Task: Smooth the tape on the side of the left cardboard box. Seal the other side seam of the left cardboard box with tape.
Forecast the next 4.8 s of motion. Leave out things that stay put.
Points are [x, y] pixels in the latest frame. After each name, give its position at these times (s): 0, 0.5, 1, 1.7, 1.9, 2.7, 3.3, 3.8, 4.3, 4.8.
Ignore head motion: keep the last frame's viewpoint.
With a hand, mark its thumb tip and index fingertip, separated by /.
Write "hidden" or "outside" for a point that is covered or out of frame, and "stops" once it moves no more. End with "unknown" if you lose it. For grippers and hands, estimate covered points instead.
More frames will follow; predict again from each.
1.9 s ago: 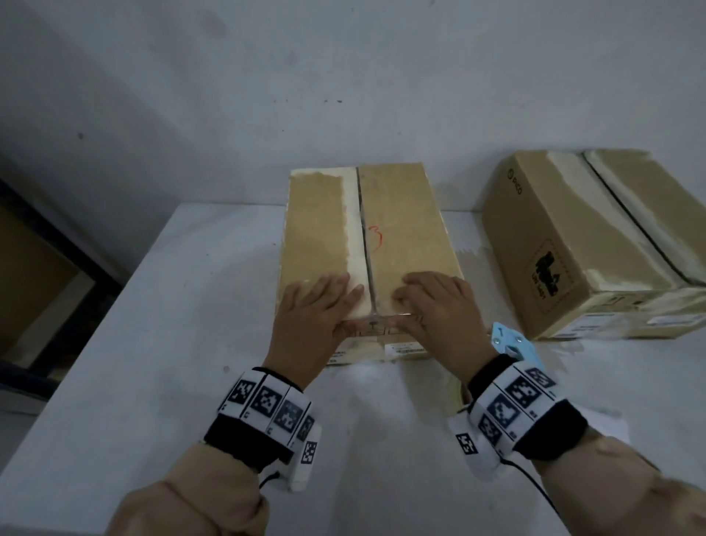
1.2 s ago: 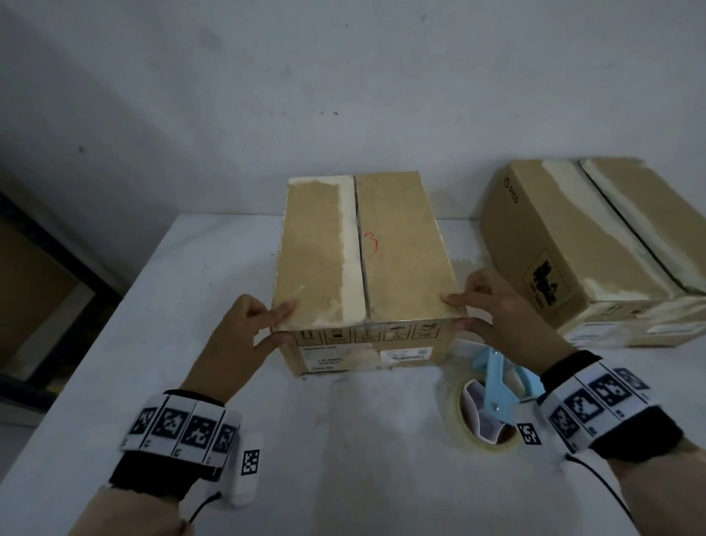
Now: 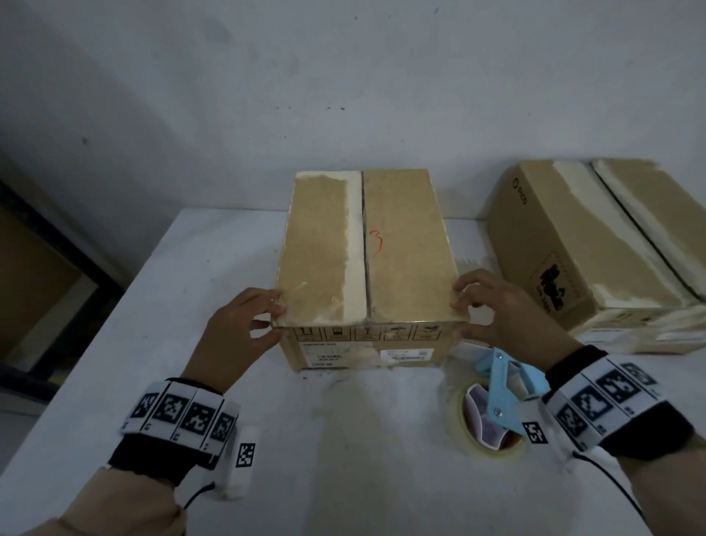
blue tape dispenser with clear tape roll: [498, 404] [498, 404] [498, 404] [498, 404] [498, 404] [498, 404] [498, 404] [518, 419] [629, 349] [532, 136]
left hand: [285, 332]/[288, 307] [284, 335]/[289, 307] [281, 331]/[283, 302] [292, 333]/[276, 271] [333, 343]/[298, 275] [292, 285]/[273, 263] [291, 286]/[280, 278] [285, 286]/[274, 269] [283, 278]/[277, 272] [299, 243]/[284, 223]
right hand: [454, 331]/[457, 313] [465, 349]/[454, 308] [481, 310]/[459, 309] [438, 319]/[452, 291] [427, 325]/[460, 271] [439, 296]/[443, 270] [510, 369]/[526, 332] [525, 463]/[531, 377] [621, 386]/[629, 331] [511, 200]/[493, 198]

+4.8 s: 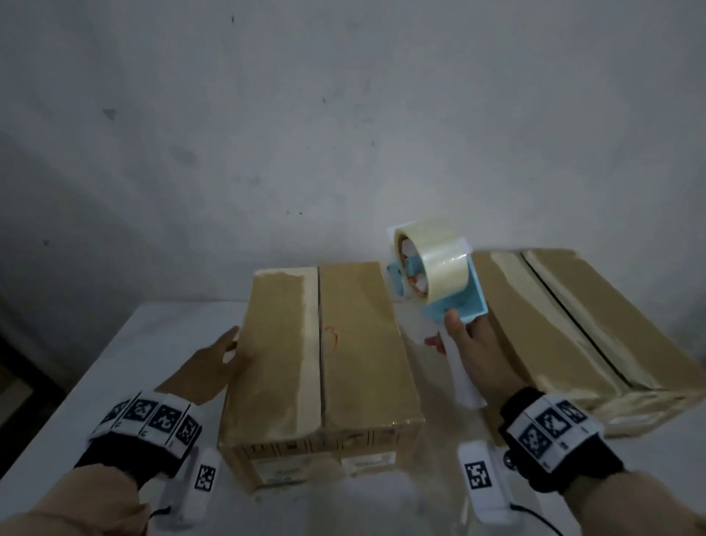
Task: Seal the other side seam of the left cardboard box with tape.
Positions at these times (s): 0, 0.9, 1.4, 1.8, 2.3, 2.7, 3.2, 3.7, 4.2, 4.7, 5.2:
cardboard box marked with a red 3: [322, 365] [364, 457] [377, 457] stops
blue tape dispenser with clear tape roll: [441, 274] [493, 328] [430, 272] [392, 282] [383, 269] [357, 286] [387, 285] [379, 300] [379, 304] [385, 302] [386, 303]
left hand: [254, 347]/[241, 324] [287, 483]/[274, 418] [268, 385]/[271, 361] [309, 313]/[323, 334] [300, 308]/[307, 313] [291, 311]/[297, 316] [252, 328]/[250, 338] [260, 332]/[258, 342] [266, 352]/[265, 354] [285, 363]/[281, 366] [300, 358]/[304, 356]
right hand: [443, 312]/[433, 302] [555, 414]/[502, 373] [459, 334]/[425, 329] [425, 323]/[384, 322] [397, 286]/[377, 304] [378, 291]/[367, 290] [416, 296]/[403, 308] [405, 305]/[386, 291] [403, 307]/[387, 296] [406, 310]/[386, 299] [408, 310]/[388, 299]

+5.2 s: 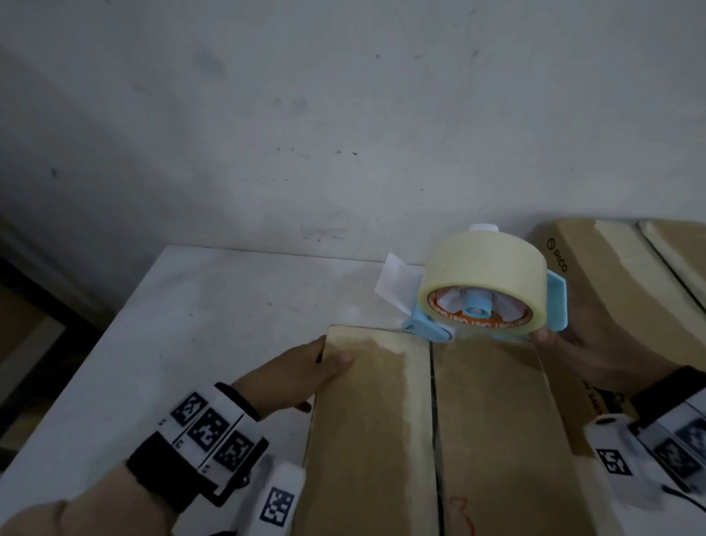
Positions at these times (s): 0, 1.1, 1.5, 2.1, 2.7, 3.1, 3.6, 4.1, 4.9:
cardboard box marked with a red 3: [437, 455] [349, 467] [341, 479] [331, 482] stops
blue tape dispenser with clear tape roll: [481, 291] [533, 364] [521, 345] [542, 356] outside outside outside outside outside
left hand: [357, 347]/[357, 337] [422, 328]/[431, 277] [297, 298]/[332, 253] [302, 293]/[328, 252] [359, 306]/[415, 309] unknown
right hand: [534, 316]/[498, 293] [542, 403]/[498, 343] [512, 363]/[504, 334] [524, 385]/[513, 330] outside/[635, 429] outside/[615, 417] outside/[657, 464] outside/[654, 475] outside/[641, 469]

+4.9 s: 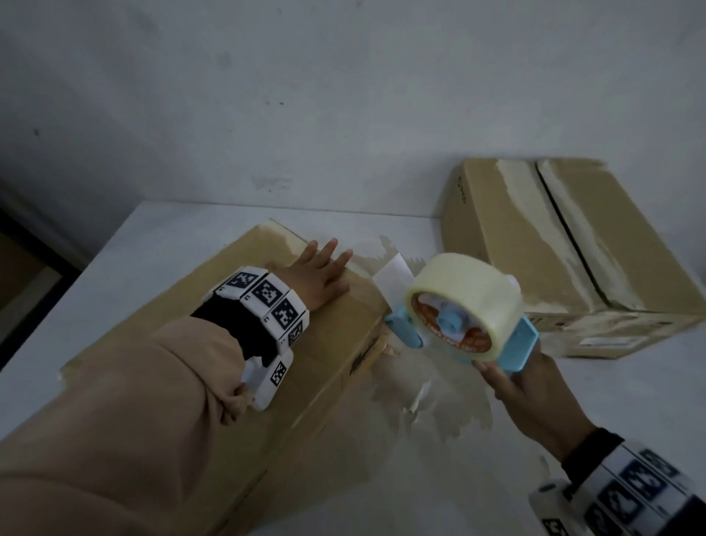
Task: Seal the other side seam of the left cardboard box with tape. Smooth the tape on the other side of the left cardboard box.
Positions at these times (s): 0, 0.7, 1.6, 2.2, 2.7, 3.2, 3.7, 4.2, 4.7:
blue tape dispenser with clear tape roll: [463, 314] [456, 334] [433, 388] [421, 391] [409, 395] stops
left hand: [346, 285]/[348, 251] [348, 283]/[346, 250] [314, 265]/[313, 258] [313, 251]/[320, 253] [276, 230]/[278, 240] [269, 223]/[262, 236] [271, 218]/[275, 226] [277, 225]/[290, 207] [246, 302]/[257, 268]
right hand: [475, 366]/[478, 339] [468, 365]/[488, 355] [485, 433]/[481, 396] [311, 284]/[321, 258] [357, 289]/[381, 314] [365, 281]/[369, 254] [357, 274]/[377, 250] [348, 275]/[364, 247] [287, 281]/[310, 246]

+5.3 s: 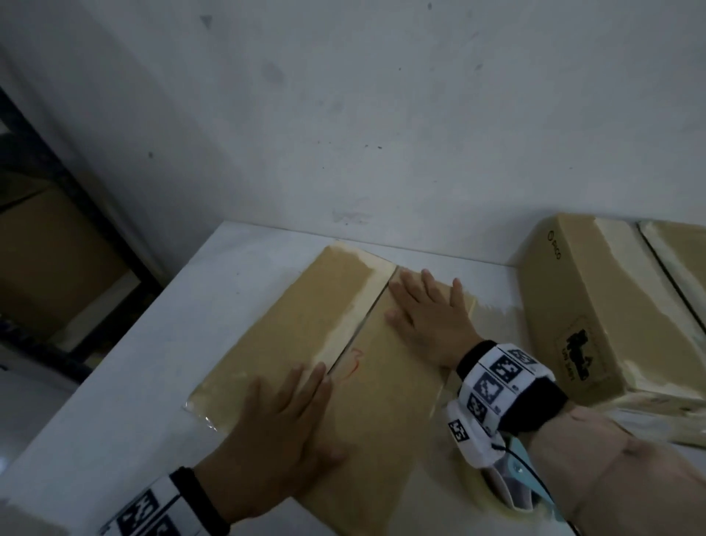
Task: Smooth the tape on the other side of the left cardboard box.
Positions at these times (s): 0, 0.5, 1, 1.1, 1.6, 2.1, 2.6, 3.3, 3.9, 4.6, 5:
cardboard box marked with a red 3: [338, 369] [338, 369] [338, 369] [338, 369] [338, 369] [339, 354] [337, 337] [330, 326] [289, 296] [253, 262] [251, 259]
left hand: [334, 422]/[305, 407] [344, 432]/[317, 416] [341, 373]/[325, 342] [340, 363]/[325, 352] [336, 359]/[332, 318] [301, 367]/[254, 331] [271, 310]/[227, 288] [288, 333]/[269, 316] [283, 316]/[261, 315] [255, 252]/[228, 242] [260, 257]/[234, 237]
right hand: [382, 311]/[388, 283] [382, 337]/[373, 311] [349, 327]/[360, 281] [351, 322]/[368, 274] [361, 328]/[375, 282] [404, 297]/[426, 261] [385, 297]/[404, 258] [390, 275]/[391, 251] [304, 264]/[326, 248] [268, 241]/[278, 226] [288, 268]/[299, 243]

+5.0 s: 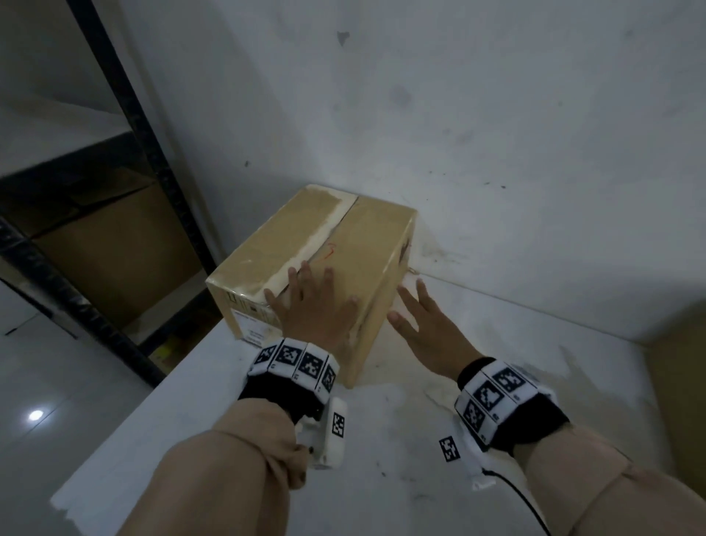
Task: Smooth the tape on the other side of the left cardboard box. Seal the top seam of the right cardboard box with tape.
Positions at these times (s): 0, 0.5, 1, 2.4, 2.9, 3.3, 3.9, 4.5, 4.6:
cardboard box marked with a red 3: [316, 276] [308, 262] stops
cardboard box with torn, gapped top flaps: [682, 398] [682, 398] [682, 398] [682, 398] outside outside outside outside outside
left hand: [355, 294]/[327, 265] [533, 512]/[489, 429] outside/[575, 486] outside outside outside outside/[658, 356] outside/[617, 507] outside/[625, 436]
right hand: [387, 313]/[398, 283] [563, 518]/[583, 472] outside outside outside outside outside outside outside

